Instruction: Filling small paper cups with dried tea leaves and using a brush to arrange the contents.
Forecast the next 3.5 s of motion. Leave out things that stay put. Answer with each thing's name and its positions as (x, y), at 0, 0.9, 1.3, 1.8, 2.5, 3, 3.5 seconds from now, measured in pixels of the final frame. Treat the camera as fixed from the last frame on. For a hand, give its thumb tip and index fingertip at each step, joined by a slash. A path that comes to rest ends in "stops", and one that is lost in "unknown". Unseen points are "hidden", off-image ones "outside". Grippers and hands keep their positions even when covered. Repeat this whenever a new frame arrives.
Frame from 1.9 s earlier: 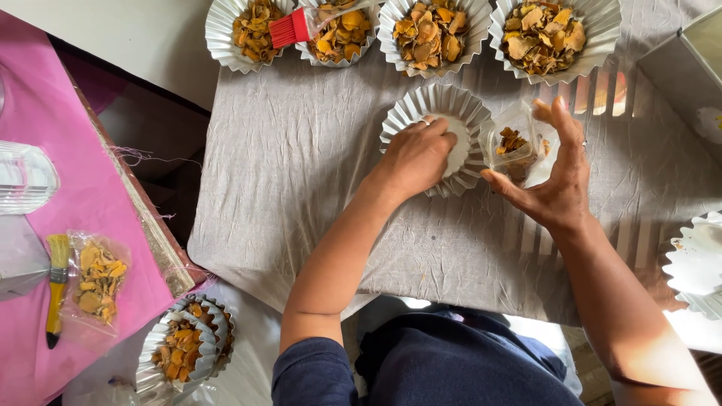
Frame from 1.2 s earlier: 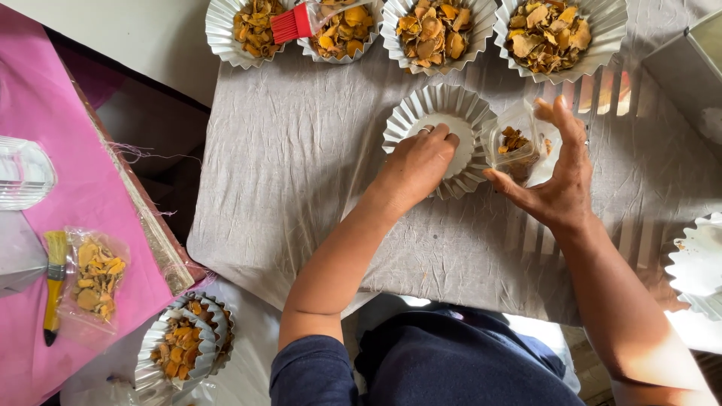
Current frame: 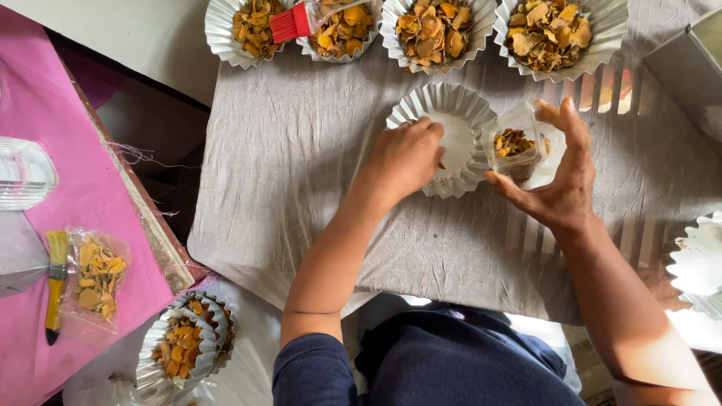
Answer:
small clear plastic bag of dried slices: (518, 147) (514, 147) (532, 140) (510, 152) stops
left hand: (442, 153)/(441, 135) (409, 142)/(431, 134) (414, 156)/(436, 151) (468, 138)/(473, 133) (410, 145)/(432, 144) (421, 133)/(430, 120) (495, 152)/(477, 148)
right hand: (488, 174)/(567, 105) (485, 174)/(557, 106) (505, 164)/(594, 89) (481, 181)/(545, 109) (481, 180)/(551, 110) (482, 180)/(552, 109) (476, 186)/(544, 115)

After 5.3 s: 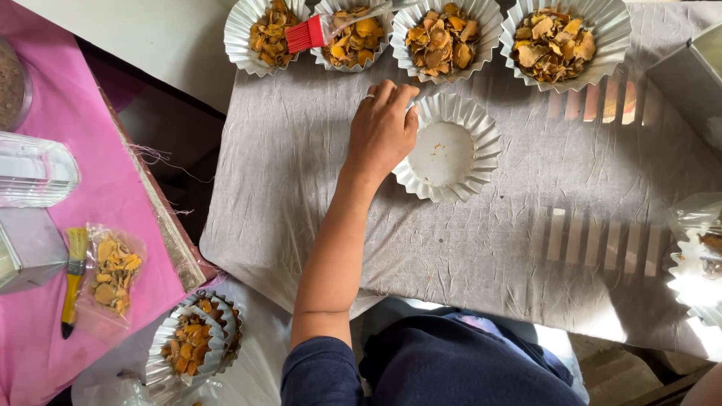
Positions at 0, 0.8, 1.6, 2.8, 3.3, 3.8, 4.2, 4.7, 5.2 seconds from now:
large fluted metal cup: (444, 148) (506, 175) (506, 175) (526, 137) (520, 147) stops
fluted metal cup of dried slices: (267, 35) (267, 35) (257, 101) (402, 140) stops
red silicone brush with clear handle: (326, 28) (326, 28) (326, 28) (345, 17) (328, 46) (338, 87) (343, 91) (366, 96) (368, 95)
left hand: (413, 112)/(414, 95) (377, 92)/(377, 62) (287, 141)/(283, 144) (341, 30)/(334, 9) (338, 35)/(340, 27) (354, 90)/(349, 81) (361, 94)/(355, 78) (387, 106)/(381, 86) (389, 106)/(382, 85)

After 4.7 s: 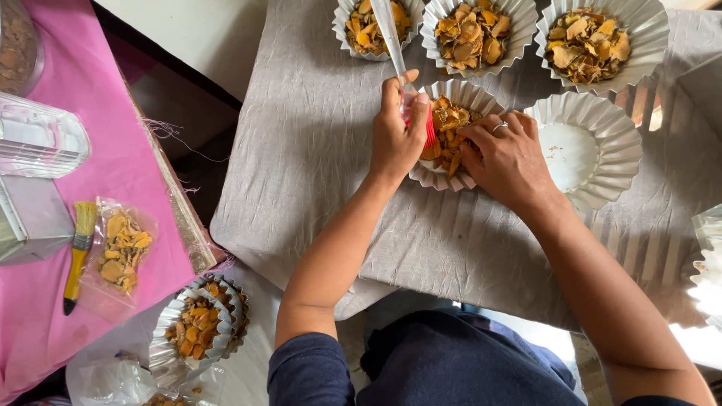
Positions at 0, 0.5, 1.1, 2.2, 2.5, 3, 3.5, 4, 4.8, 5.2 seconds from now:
red silicone brush with clear handle: (405, 86) (407, 84) (418, 130) (400, 90) (418, 93) (422, 132) (439, 129) (417, 114) (412, 126) (415, 124)
round dried orange slice: hidden hidden (491, 133) (596, 127) stops
left hand: (422, 98)/(416, 78) (424, 98)/(418, 76) (465, 124)/(461, 116) (434, 101)/(420, 92) (449, 109)/(435, 102) (460, 128)/(442, 119) (475, 129)/(459, 117) (456, 118)/(441, 99) (464, 126)/(442, 107) (466, 126)/(450, 109)
right hand: (463, 146)/(461, 132) (480, 125)/(477, 117) (503, 127)/(513, 117) (461, 139)/(464, 135) (492, 132)/(492, 129) (496, 134)/(498, 134) (513, 137)/(516, 130) (522, 136)/(529, 128) (493, 146)/(490, 137) (506, 137)/(504, 131)

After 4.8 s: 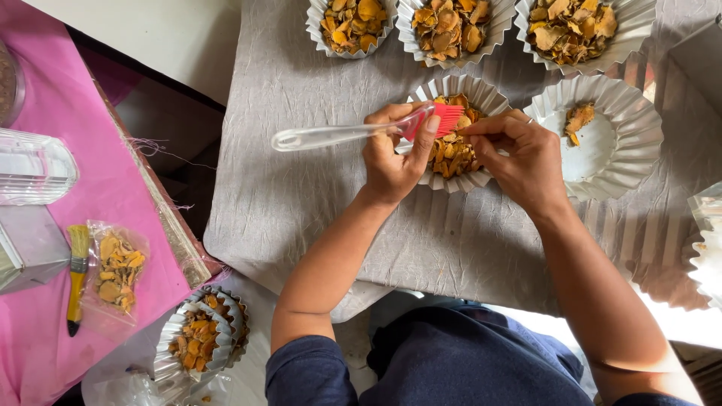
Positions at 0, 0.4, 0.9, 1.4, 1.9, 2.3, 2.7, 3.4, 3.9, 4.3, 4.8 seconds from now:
red silicone brush with clear handle: (384, 130) (387, 127) (410, 137) (399, 118) (393, 113) (414, 124) (396, 108) (373, 111) (395, 136) (393, 121) (392, 119)
left hand: (440, 123)/(416, 106) (443, 124)/(425, 107) (462, 135)/(446, 120) (437, 120)/(425, 104) (436, 114)/(420, 102) (447, 126)/(439, 110) (429, 115)/(419, 100) (427, 118)/(412, 100) (447, 135)/(434, 119) (439, 124)/(424, 105) (439, 119)/(421, 105)
right hand: (474, 140)/(470, 131) (486, 131)/(483, 125) (482, 138)/(481, 129) (523, 124)/(523, 109) (463, 131)/(465, 124) (492, 119)/(491, 115) (508, 139)/(522, 121) (455, 144)/(453, 133) (489, 126)/(494, 118) (568, 137)/(573, 124) (454, 162)/(460, 157)

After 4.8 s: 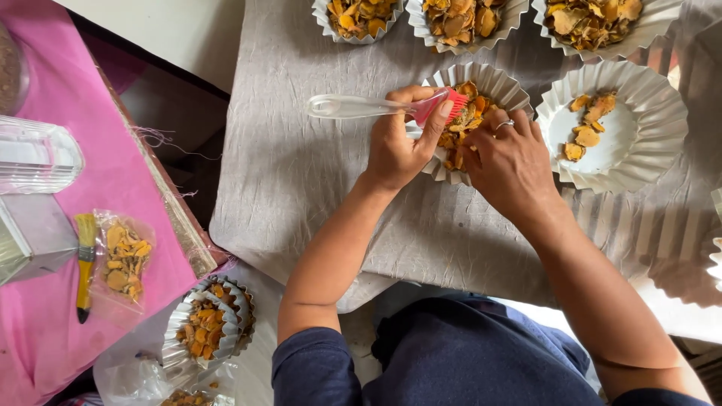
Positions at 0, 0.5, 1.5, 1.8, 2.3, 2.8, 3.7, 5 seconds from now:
red silicone brush with clear handle: (402, 107) (435, 118) (390, 122) (417, 109) (415, 107) (399, 136) (403, 124) (400, 135)
left hand: (450, 108)/(432, 93) (477, 122)/(462, 108) (447, 118)/(434, 101) (459, 116)/(455, 107) (455, 110)/(445, 100) (451, 121)/(433, 115) (451, 118)/(437, 104) (456, 127)/(440, 119)
right hand: (465, 153)/(471, 147) (507, 113)/(508, 111) (482, 129)/(486, 120) (547, 111)/(553, 107) (480, 141)/(499, 130) (482, 128)/(485, 121) (599, 109)/(598, 99) (484, 128)/(494, 125)

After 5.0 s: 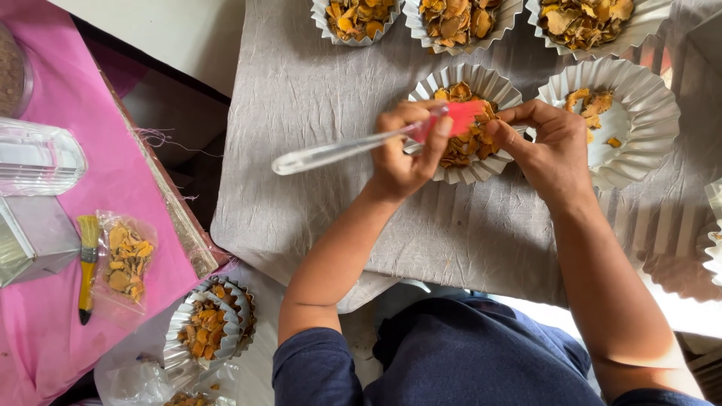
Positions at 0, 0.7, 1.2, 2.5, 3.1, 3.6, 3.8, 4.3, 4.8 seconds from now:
red silicone brush with clear handle: (397, 133) (404, 121) (406, 117) (429, 142) (398, 116) (401, 115) (399, 116) (410, 115) (400, 122)
left hand: (452, 125)/(436, 117) (454, 114)/(440, 102) (454, 110)/(434, 101) (471, 135)/(455, 124) (443, 108)/(427, 94) (452, 105)/(432, 95) (451, 108)/(431, 96) (457, 115)/(440, 104) (448, 117)/(432, 101)
right hand: (479, 125)/(489, 122) (482, 137)/(481, 124) (453, 149)/(458, 147) (492, 107)/(497, 96) (547, 107)/(556, 96) (458, 153)/(470, 145) (457, 142)/(468, 142) (487, 112)/(484, 116) (603, 80)/(593, 90)

